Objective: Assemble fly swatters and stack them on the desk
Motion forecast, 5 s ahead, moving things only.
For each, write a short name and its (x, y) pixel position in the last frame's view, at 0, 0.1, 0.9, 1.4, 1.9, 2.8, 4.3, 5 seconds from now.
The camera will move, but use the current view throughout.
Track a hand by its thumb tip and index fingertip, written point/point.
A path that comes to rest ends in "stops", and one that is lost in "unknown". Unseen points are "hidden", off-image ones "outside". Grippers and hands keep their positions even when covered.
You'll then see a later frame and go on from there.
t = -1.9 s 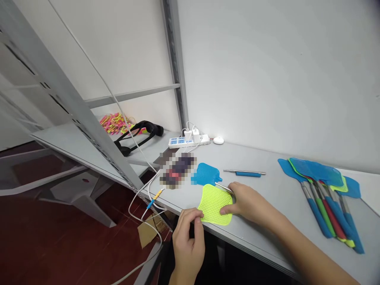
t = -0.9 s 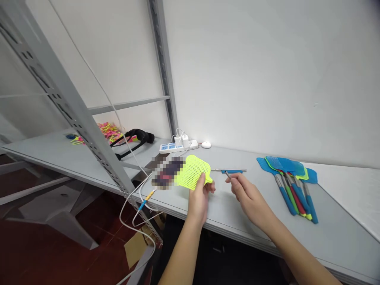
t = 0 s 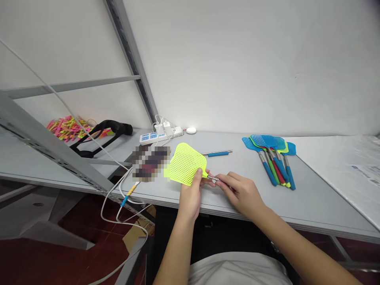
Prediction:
neon green swatter head: (186, 165) (187, 164) (185, 166) (186, 165) (188, 165) (178, 167) (177, 156) (153, 178)
telescopic rod with green grip: (217, 180) (218, 180) (218, 179) (219, 180) (219, 181) (214, 179) (231, 180) (235, 186)
left hand: (202, 169)/(206, 169) (202, 169)/(206, 169) (203, 170)/(207, 169) (205, 171)/(210, 171) (206, 172)/(212, 172) (198, 172)/(210, 173) (193, 162)/(207, 165) (176, 175)/(184, 174)
right hand: (220, 184)/(215, 180) (220, 183)/(215, 181) (221, 182)/(217, 179) (221, 184)/(216, 180) (222, 184)/(216, 180) (215, 181)/(214, 186) (235, 186)/(235, 188) (254, 191)/(254, 190)

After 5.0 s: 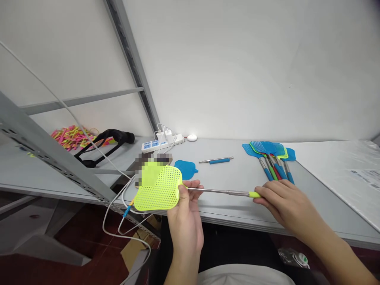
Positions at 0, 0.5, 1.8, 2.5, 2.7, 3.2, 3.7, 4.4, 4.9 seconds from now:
neon green swatter head: (159, 188) (145, 185) (115, 138) (142, 135) (145, 139) (164, 162) (160, 172) (174, 180) (183, 170)
telescopic rod with green grip: (239, 193) (232, 202) (235, 172) (265, 160) (275, 149) (299, 171) (293, 183) (307, 191) (312, 192)
left hand: (181, 184)/(189, 183) (201, 192)/(213, 197) (179, 148)/(188, 156) (182, 139)/(193, 142) (194, 139)/(208, 141) (212, 156)/(224, 156) (164, 169)/(176, 162) (186, 177)/(197, 164) (187, 169)/(198, 156)
right hand: (257, 199)/(257, 197) (240, 207)/(249, 215) (299, 196)/(310, 199) (292, 182)/(307, 182) (278, 164)/(280, 155) (320, 157)/(303, 167) (360, 171)/(339, 183) (319, 176)/(302, 177) (285, 167)/(263, 163)

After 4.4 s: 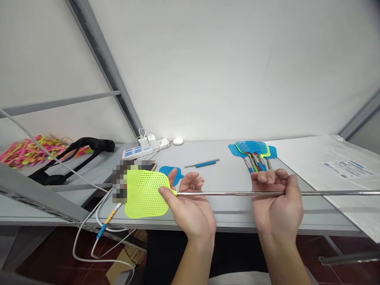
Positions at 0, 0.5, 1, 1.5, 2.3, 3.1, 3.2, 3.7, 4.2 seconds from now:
neon green swatter head: (147, 194) (159, 181) (120, 190) (185, 181) (177, 168) (259, 145) (261, 144) stops
telescopic rod with green grip: (282, 193) (287, 194) (245, 191) (252, 196) (225, 192) (269, 168) (267, 170) (266, 170) (267, 167)
left hand: (163, 188)/(176, 173) (166, 178)/(179, 163) (127, 188)/(138, 169) (204, 180)/(217, 169) (186, 166)/(200, 165) (227, 186)/(229, 184) stops
right hand: (294, 175)/(279, 177) (262, 169)/(242, 166) (332, 174)/(307, 173) (264, 180)/(247, 179) (225, 191)/(221, 188) (261, 169)/(262, 161) (256, 172)/(260, 161) (259, 173)/(260, 161) (265, 170)/(265, 160)

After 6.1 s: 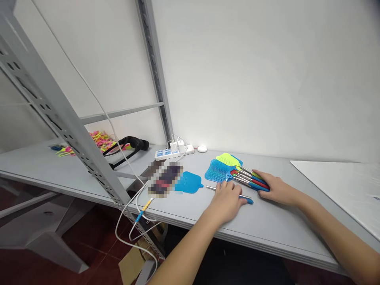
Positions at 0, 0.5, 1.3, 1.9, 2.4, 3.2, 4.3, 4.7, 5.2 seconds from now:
silver telescopic rod: (228, 192) (242, 199) (243, 188) (270, 179) (280, 185) (299, 189) (246, 192) (245, 178) (247, 175)
blue handle grip: (244, 199) (245, 203) (247, 198) (234, 194) (241, 198) (250, 203) (239, 203) stops
left hand: (249, 200)/(241, 195) (247, 208)/(242, 196) (246, 203)/(242, 206) (231, 193)/(232, 192) (239, 205)/(240, 203) (240, 210)/(246, 204) (241, 209)/(239, 212) stops
right hand: (262, 190)/(253, 171) (244, 204)/(239, 195) (244, 200)/(245, 202) (263, 179)/(257, 194) (262, 183)/(258, 188) (268, 190)/(265, 195) (244, 170)/(246, 189) (240, 171)/(243, 189) (242, 170)/(243, 187)

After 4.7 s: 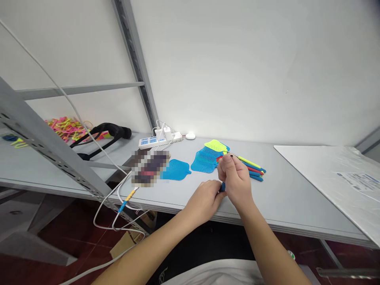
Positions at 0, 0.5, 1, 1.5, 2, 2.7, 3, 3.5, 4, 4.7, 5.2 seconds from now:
silver telescopic rod: (229, 159) (231, 155) (227, 160) (229, 162) (229, 161) (242, 159) (234, 153) (241, 146) (225, 153) (202, 178) (201, 177)
blue handle grip: (223, 187) (224, 185) (223, 186) (223, 187) (223, 182) (223, 175) (218, 171) (226, 162) (219, 170) (210, 180) (210, 179)
left hand: (225, 191)/(223, 196) (226, 190)/(224, 194) (224, 190)/(225, 194) (223, 191)/(224, 195) (222, 191)/(226, 193) (217, 185)/(213, 195) (214, 181)/(217, 186) (220, 170)/(221, 183) (199, 169)/(201, 167) (184, 174)/(187, 168) (185, 175)/(187, 168)
right hand: (226, 155)/(228, 173) (228, 154)/(228, 171) (224, 158)/(224, 174) (226, 161)/(226, 177) (224, 161)/(223, 176) (245, 148)/(236, 149) (224, 155)/(218, 156) (234, 146)/(227, 149) (228, 160)/(224, 160) (208, 179)/(206, 180) (207, 176)/(204, 182)

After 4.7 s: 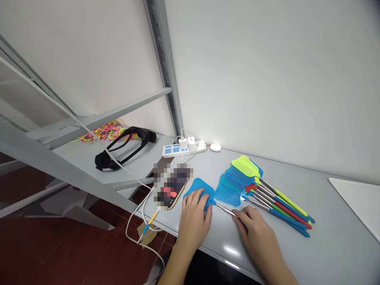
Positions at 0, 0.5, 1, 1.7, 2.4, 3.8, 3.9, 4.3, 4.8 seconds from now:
blue swatter head: (199, 192) (199, 192) (197, 193) (217, 201) (219, 190) (206, 191) (205, 193) (212, 177) (211, 195)
silver telescopic rod: (229, 211) (227, 211) (225, 212) (250, 205) (260, 208) (245, 228) (245, 231) (242, 236) (242, 231)
blue handle grip: (239, 218) (239, 220) (239, 222) (259, 233) (265, 226) hidden hidden (267, 279) hidden
left hand: (209, 205)/(212, 197) (209, 206)/(212, 196) (207, 206)/(211, 196) (225, 211)/(239, 211) (237, 202)/(237, 196) (228, 210)/(243, 213) (229, 213)/(245, 216) (226, 207)/(240, 211) (229, 208)/(243, 212)
right hand: (236, 219)/(233, 215) (236, 216)/(231, 217) (231, 217)/(225, 214) (237, 212)/(241, 226) (247, 210)/(243, 211) (251, 230)/(248, 246) (252, 233)/(248, 251) (248, 227)/(240, 246) (245, 229)/(241, 247)

